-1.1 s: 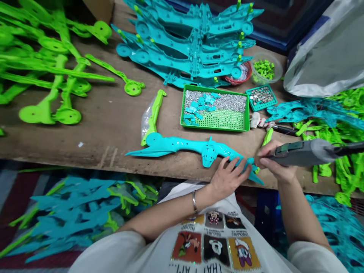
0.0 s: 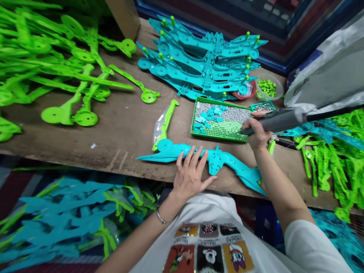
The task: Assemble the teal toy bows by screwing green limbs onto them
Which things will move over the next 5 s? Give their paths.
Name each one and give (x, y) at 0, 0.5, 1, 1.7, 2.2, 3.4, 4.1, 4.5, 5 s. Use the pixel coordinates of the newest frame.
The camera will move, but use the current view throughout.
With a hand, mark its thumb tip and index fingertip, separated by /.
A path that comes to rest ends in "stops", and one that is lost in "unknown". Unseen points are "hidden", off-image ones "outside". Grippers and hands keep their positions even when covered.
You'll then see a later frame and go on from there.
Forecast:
gray electric screwdriver: (276, 121) (264, 148) (245, 140) (260, 120) (257, 119) (261, 157) (262, 119) (269, 124) (271, 121)
left hand: (215, 175)/(208, 151) (215, 176)/(208, 152) (215, 175)/(207, 152) (215, 176)/(208, 152) (216, 176)/(208, 152) (215, 176)/(208, 152) (211, 177)/(215, 163) stops
right hand: (254, 118)/(255, 115) (225, 148)/(227, 152) (214, 148)/(218, 142) (234, 117)/(237, 115) (232, 118)/(236, 116) (223, 166)/(226, 157) (237, 117)/(240, 116) (239, 121)/(239, 126) (242, 117)/(246, 114)

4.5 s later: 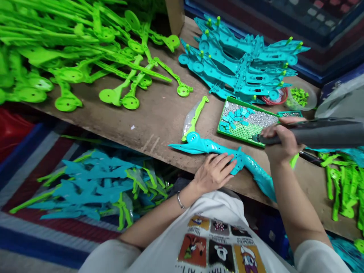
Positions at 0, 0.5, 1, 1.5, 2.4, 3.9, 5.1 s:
teal toy bow with green limbs: (237, 159) (236, 160) (237, 160) (234, 163) (233, 165) (244, 165) (249, 169)
gray electric screwdriver: (313, 134) (311, 131) (323, 133) (297, 147) hidden (288, 120) (276, 146)
left hand: (232, 175)/(236, 163) (231, 175)/(236, 162) (230, 166)/(235, 155) (223, 155)/(223, 152) (232, 175)/(233, 162) (196, 161)/(193, 151) (201, 161)/(202, 154)
right hand: (278, 126)/(275, 131) (277, 123)/(281, 120) (281, 125)/(281, 129) (246, 145)/(246, 145) unknown

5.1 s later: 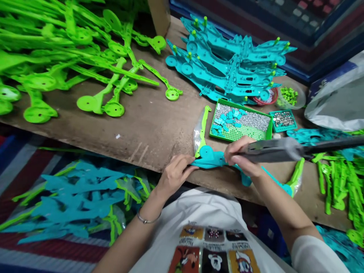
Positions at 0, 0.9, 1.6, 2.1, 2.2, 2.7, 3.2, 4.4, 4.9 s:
teal toy bow with green limbs: (245, 173) (249, 170) (242, 169) (241, 168) (242, 168) (250, 172) (250, 178) (246, 171) (240, 177)
gray electric screwdriver: (270, 151) (284, 126) (262, 144) (235, 140) (233, 142) (290, 137) (307, 132) stops
black-handled hammer with wrapped head: (295, 152) (295, 152) (295, 152) (295, 152) (295, 152) (295, 152) (295, 152) (293, 151) (297, 159)
left hand: (196, 167)/(196, 160) (195, 168)/(194, 160) (196, 169)/(195, 161) (196, 168)/(195, 163) (196, 167)/(194, 163) (195, 168)/(193, 161) (195, 175)/(190, 168) (238, 185)/(253, 162) (230, 182)/(247, 166)
right hand: (233, 157)/(234, 150) (257, 120)/(260, 118) (219, 146)/(222, 137) (195, 156)/(205, 153) (198, 154)/(205, 150) (261, 140)/(261, 134) (249, 172)/(253, 165) (306, 162)/(300, 154) (295, 157)/(291, 156)

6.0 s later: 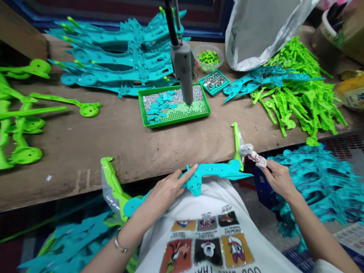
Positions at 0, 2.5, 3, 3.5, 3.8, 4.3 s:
teal toy bow with green limbs: (194, 178) (170, 157) (162, 149) (150, 153) (145, 151) (160, 149)
black-handled hammer with wrapped head: (263, 163) (230, 107) stops
left hand: (182, 185)/(196, 166) (158, 162)/(175, 143) (191, 169)/(194, 160) (202, 155)/(206, 156) (199, 152)/(202, 152) (162, 168)/(169, 170)
right hand: (263, 167)/(259, 163) (233, 111)/(231, 106) (222, 126)/(226, 127) (216, 138)/(220, 135) (218, 144)/(224, 142) (218, 131)/(223, 125)

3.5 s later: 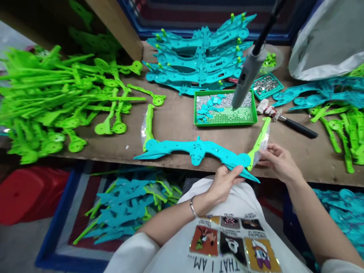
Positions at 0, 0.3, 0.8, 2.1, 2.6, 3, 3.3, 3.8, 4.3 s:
teal toy bow with green limbs: (197, 150) (195, 148) (204, 147) (205, 148) (216, 149) (209, 149) (208, 146) (221, 146) (221, 145)
small teal plastic clip: hidden hidden hidden hidden hidden (196, 111) (237, 141) stops
left hand: (244, 167)/(244, 167) (242, 162)/(241, 162) (205, 167)/(207, 169) (163, 152)/(172, 151) (159, 154)/(183, 161) (193, 162)/(198, 161) (218, 161)/(219, 150) (232, 161)/(236, 147) (230, 161)/(236, 148)
right hand: (261, 151)/(263, 148) (262, 159)/(266, 157) (263, 144)/(269, 138) (164, 131)/(158, 132) (200, 102)/(195, 97) (203, 108)/(198, 110) (239, 140)/(235, 137) (241, 145)/(237, 143) (241, 145)/(238, 143)

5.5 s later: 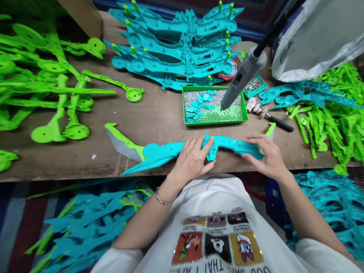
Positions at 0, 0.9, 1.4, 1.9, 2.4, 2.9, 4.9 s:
teal toy bow with green limbs: (210, 146) (209, 145) (209, 150) (205, 151) (210, 156) (206, 154) hidden
left hand: (212, 159)/(214, 138) (152, 160)/(156, 149) (171, 157)/(169, 146) (191, 159)/(179, 140) (228, 163)/(224, 152) (197, 158)/(192, 147) unknown
right hand: (243, 154)/(243, 142) (256, 156)/(256, 150) (251, 166)/(255, 166) (240, 157)/(236, 146) (239, 161)/(236, 153) (265, 161)/(267, 145) (239, 172)/(235, 171)

